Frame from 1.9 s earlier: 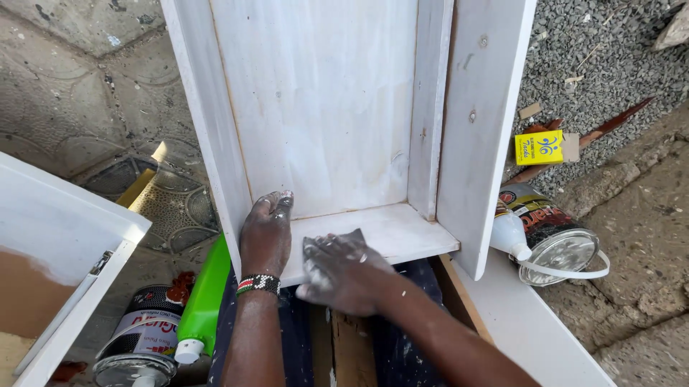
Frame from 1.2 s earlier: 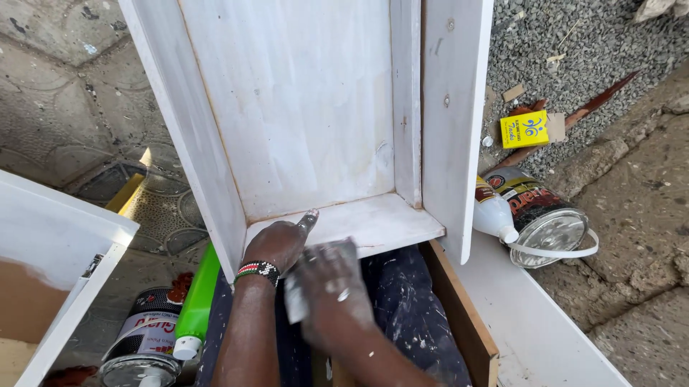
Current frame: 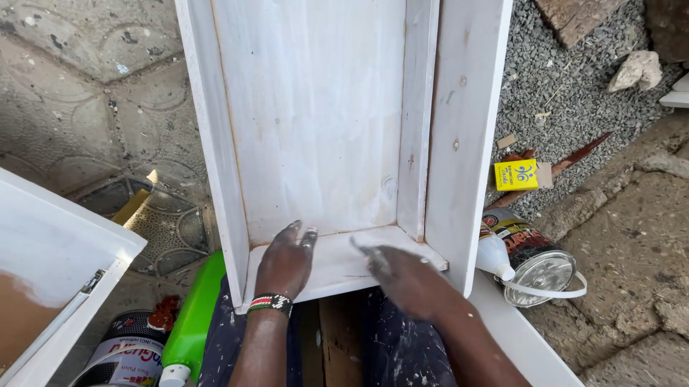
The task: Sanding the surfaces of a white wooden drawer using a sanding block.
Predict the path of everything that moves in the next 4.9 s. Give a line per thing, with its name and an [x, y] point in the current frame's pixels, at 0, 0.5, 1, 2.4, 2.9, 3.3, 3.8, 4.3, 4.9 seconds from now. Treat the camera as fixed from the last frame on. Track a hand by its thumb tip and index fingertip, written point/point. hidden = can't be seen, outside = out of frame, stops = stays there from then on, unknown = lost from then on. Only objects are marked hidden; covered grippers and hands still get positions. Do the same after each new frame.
white wooden drawer: [328, 97] [317, 96] [306, 98] [323, 113] [288, 111] [280, 99] [263, 115] [263, 123] [260, 113]
gray folded sandpaper: [371, 256] [387, 232] [401, 214] [281, 275] [270, 297] [266, 282] [268, 297] [264, 296] [229, 300]
left hand: [312, 236]/[299, 230] [354, 281]/[362, 265] [390, 271]/[381, 270] [193, 286]/[221, 280] [192, 289]/[208, 289] [220, 300]/[209, 287] [197, 294]/[194, 284] [190, 291]/[202, 293] [194, 287]/[206, 287]
right hand: [365, 255]/[368, 249] [396, 250]/[390, 245] [411, 236]/[401, 230] [302, 306]/[288, 287] [270, 349]/[259, 312] [264, 303]/[283, 242] [273, 290]/[274, 276] [253, 307]/[261, 274] [232, 314]/[243, 289]

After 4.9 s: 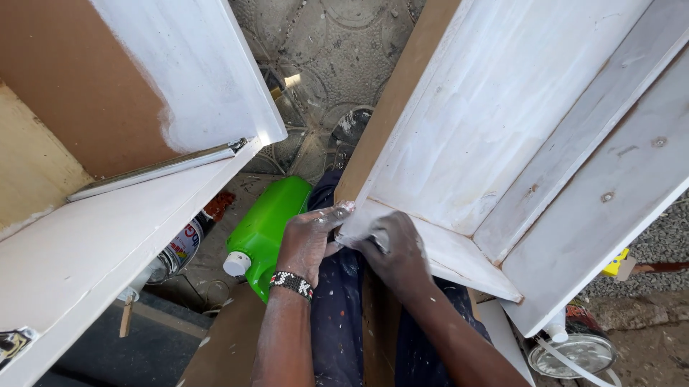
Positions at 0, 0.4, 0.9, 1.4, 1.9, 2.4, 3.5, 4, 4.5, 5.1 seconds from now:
white wooden drawer: [527, 97] [525, 99] [534, 107] [522, 105] [526, 105] [518, 112] [526, 122] [531, 118] [540, 126] [541, 120]
gray folded sandpaper: [361, 234] [354, 237] [362, 240] [346, 246] [387, 258] [353, 243] [473, 253] [439, 247] [425, 243] [449, 261]
left hand: [353, 207]/[348, 212] [349, 213]/[342, 216] [354, 212]/[348, 215] [352, 213]/[348, 218] [352, 213]/[346, 216] [349, 215]/[345, 216] [439, 218]/[414, 205] [451, 216]/[426, 200] [456, 202]/[436, 198] [443, 214]/[436, 199]
right hand: [357, 248]/[378, 233] [346, 240]/[363, 232] [344, 245]/[366, 228] [350, 244]/[362, 234] [379, 253]/[391, 243] [345, 241]/[356, 231] [453, 250]/[447, 242] [427, 245]/[425, 236] [402, 245]/[392, 245] [436, 258]/[426, 249]

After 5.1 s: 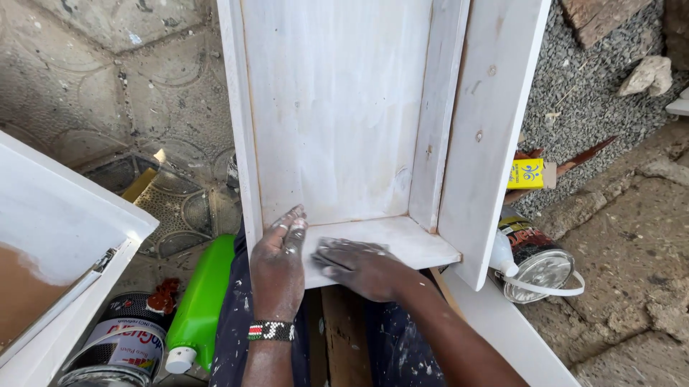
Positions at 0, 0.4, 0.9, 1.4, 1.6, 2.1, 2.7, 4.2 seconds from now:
white wooden drawer: [350, 86] [332, 75] stops
gray folded sandpaper: [347, 253] [352, 236] [373, 227] [367, 231] [368, 231] [361, 228] [383, 251] [337, 224]
left hand: [301, 224]/[297, 208] [347, 241]/[338, 235] [376, 242]/[366, 228] [364, 237]/[356, 221] [362, 234]/[355, 224] [361, 236]/[352, 225] [362, 250]/[344, 229] [295, 228]/[278, 221]
right hand: [325, 262]/[327, 249] [394, 183]/[384, 172] [385, 151]/[398, 104] [398, 141]/[411, 109] [405, 130]/[411, 102] [416, 129]/[417, 105] [391, 240]/[385, 226] [325, 232]/[321, 219]

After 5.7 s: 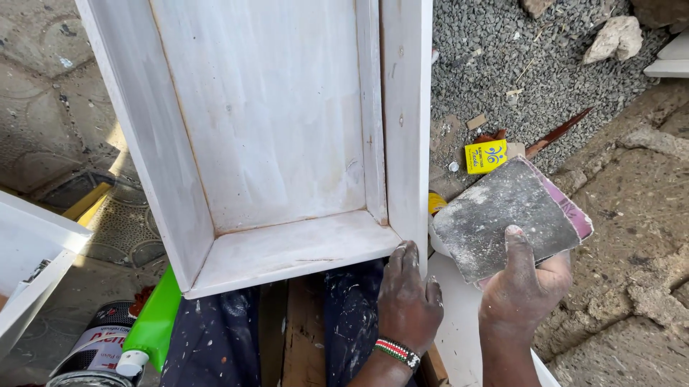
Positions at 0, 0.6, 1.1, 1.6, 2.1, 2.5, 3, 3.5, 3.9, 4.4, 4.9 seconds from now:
white wooden drawer: [274, 97] [275, 80] [242, 87] [300, 36] [243, 53] [255, 63] [244, 92] [231, 97] [188, 90] [185, 88] [183, 86]
gray folded sandpaper: [510, 220] [432, 124] [415, 113] [375, 203] [283, 240] [263, 190] [304, 209] [279, 218] [213, 233] [145, 252] [148, 244]
left hand: [430, 280]/[410, 243] [424, 207]/[393, 171] [404, 231]/[379, 165] [293, 254]/[335, 190] [206, 244]/[250, 214] [228, 224]/[245, 209] [247, 234]/[258, 229] [96, 296]/[81, 306] [85, 285]/[88, 262] [93, 289]/[97, 254] [100, 283]/[102, 251]
right hand: [515, 236]/[522, 223] [407, 143]/[426, 125] [385, 152]/[401, 127] [355, 172]/[397, 172] [293, 216]/[316, 218] [275, 213]/[243, 180] [319, 222]/[307, 202] [249, 227]/[279, 227] [183, 247]/[228, 240] [104, 274]/[147, 259] [116, 271]/[151, 260]

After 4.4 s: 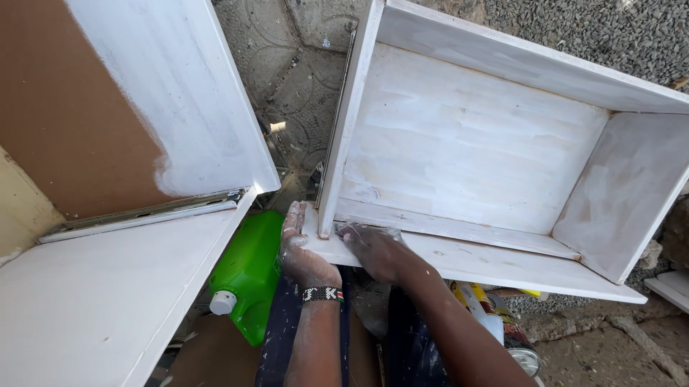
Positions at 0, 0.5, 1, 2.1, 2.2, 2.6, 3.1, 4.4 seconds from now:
gray folded sandpaper: [371, 234] [363, 227] [369, 230] [387, 240] [369, 233] [369, 237] [385, 247] [386, 269]
left hand: [301, 236]/[292, 203] [303, 234]/[297, 203] [303, 236]/[298, 207] [303, 229]/[300, 202] [304, 233]/[304, 199] [303, 229]/[301, 200] [306, 234]/[304, 201] [332, 249]/[332, 242]
right hand: [349, 237]/[345, 236] [340, 236]/[339, 236] [345, 237]/[341, 240] [369, 242]/[364, 240] [352, 232]/[352, 236] [350, 235]/[350, 240] [356, 242]/[347, 242] [373, 272]/[364, 267]

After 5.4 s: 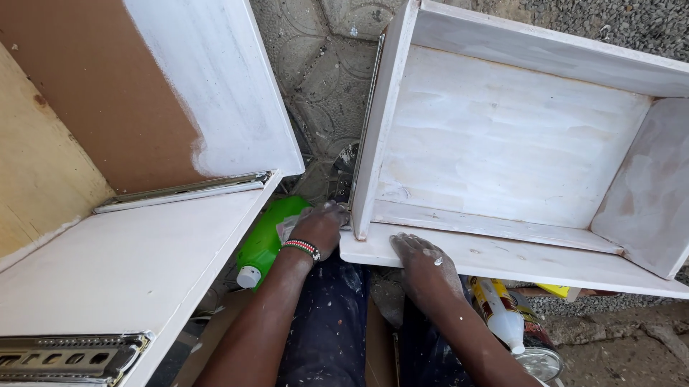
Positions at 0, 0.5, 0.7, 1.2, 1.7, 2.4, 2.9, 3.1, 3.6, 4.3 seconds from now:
white wooden drawer: [517, 145] [519, 143] [514, 143] [510, 145] [520, 139] [512, 142] [509, 140] [509, 141] [501, 142] [499, 137]
gray folded sandpaper: [307, 224] [345, 231] [340, 241] [333, 206] [329, 233] [329, 240] [325, 254] [321, 215] [317, 217] [319, 226]
left hand: [332, 225]/[347, 215] [338, 234]/[345, 231] [335, 238]/[346, 235] [322, 209]/[332, 199] [343, 238]/[346, 234] [344, 234]/[341, 243] [311, 256]/[327, 244] [317, 224]/[325, 208] [338, 218]/[340, 220] [340, 226]/[345, 228]
right hand: [408, 277]/[395, 242] [396, 272]/[389, 246] [393, 270]/[388, 250] [372, 278]/[373, 242] [379, 268]/[376, 244] [373, 265]/[376, 241] [365, 268]/[371, 245] [369, 269]/[373, 246] stops

